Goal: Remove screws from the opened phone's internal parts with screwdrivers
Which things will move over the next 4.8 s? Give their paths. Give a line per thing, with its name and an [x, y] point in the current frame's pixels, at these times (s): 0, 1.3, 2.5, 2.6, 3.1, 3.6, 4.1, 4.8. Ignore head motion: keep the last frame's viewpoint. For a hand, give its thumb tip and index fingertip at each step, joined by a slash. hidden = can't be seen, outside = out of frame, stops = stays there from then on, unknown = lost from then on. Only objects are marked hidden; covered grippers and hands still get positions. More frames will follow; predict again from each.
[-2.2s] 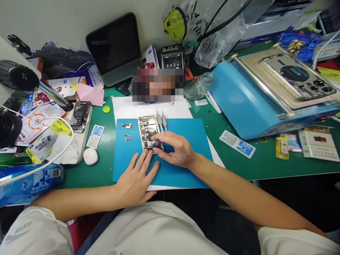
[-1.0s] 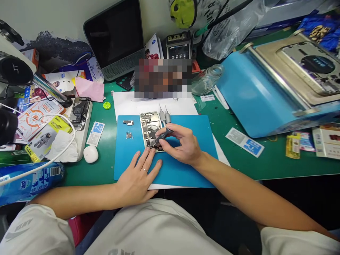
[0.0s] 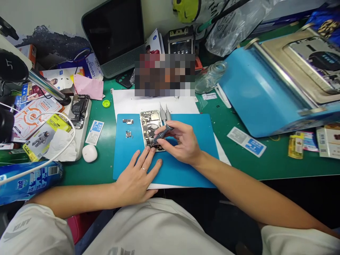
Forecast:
dark gray precision screwdriver: [163, 133] [166, 133] [170, 128] [169, 128] [157, 143] [152, 143] [154, 141] [150, 143]
right hand: [158, 141]/[165, 125] [162, 139]/[174, 122] [164, 135]/[178, 118] [165, 135]/[176, 117] [153, 147]/[160, 139] [151, 147]/[155, 141] [152, 145]/[158, 136] [149, 147]/[152, 142]

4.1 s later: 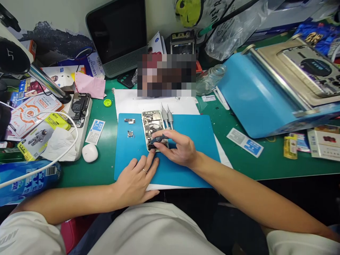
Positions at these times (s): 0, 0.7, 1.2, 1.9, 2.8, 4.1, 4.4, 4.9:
right hand: [155, 144]/[164, 134] [152, 146]/[157, 139] [154, 144]/[157, 137] [152, 144]/[157, 135] [154, 144]/[155, 136] [157, 141]/[165, 127] [153, 145]/[159, 132] [154, 147]/[159, 133]

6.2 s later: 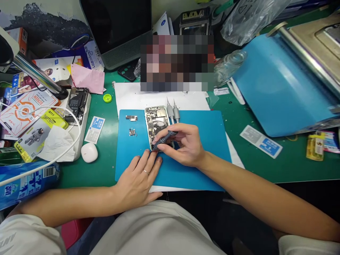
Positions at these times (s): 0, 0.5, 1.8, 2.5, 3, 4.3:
dark gray precision screwdriver: [164, 139] [165, 138] [174, 126] [173, 125] [172, 126] [216, 102]
right hand: [158, 147]/[167, 131] [160, 145]/[171, 129] [172, 130]/[190, 114] [172, 129]/[187, 112] [171, 130]/[186, 111] [213, 101]/[223, 89]

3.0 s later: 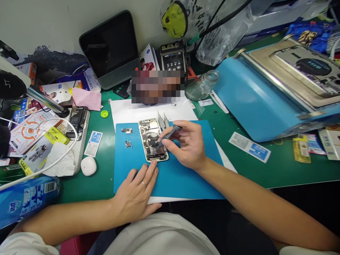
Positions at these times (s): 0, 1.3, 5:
dark gray precision screwdriver: [169, 135] [209, 111] [174, 127]
right hand: [162, 141]/[173, 125] [196, 115]/[202, 105] unknown

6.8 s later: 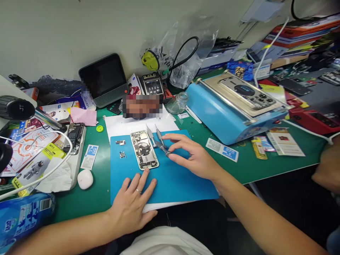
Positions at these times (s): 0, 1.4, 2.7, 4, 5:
silver precision screwdriver: [162, 147] [175, 155] [175, 152] hidden hidden
right hand: [169, 154]/[169, 155] [175, 161]/[170, 154] [179, 156]/[172, 147] [169, 144]/[158, 142] [157, 148]/[154, 145]

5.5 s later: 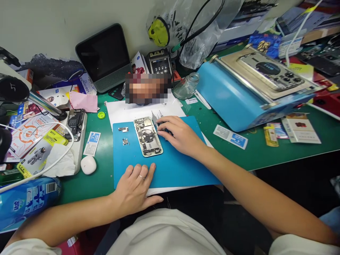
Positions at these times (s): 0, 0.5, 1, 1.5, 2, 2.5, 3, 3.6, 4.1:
silver precision screwdriver: [155, 121] [187, 132] [187, 135] [185, 136] [184, 135] [185, 135] [183, 134] stops
left hand: [164, 199]/[154, 165] [144, 173]/[147, 169] [136, 161]/[139, 167] [121, 153]/[125, 157] [127, 150]/[127, 155] [148, 176]/[148, 177] [154, 181]/[150, 162] [157, 197]/[147, 157] [157, 196]/[148, 158]
right hand: [159, 130]/[157, 132] [199, 130]/[194, 130] [196, 127]/[189, 130] [196, 134]/[187, 129] [193, 135]/[187, 128] [184, 138]/[188, 128] [175, 140]/[184, 125] [175, 139]/[187, 121] [175, 141]/[186, 124]

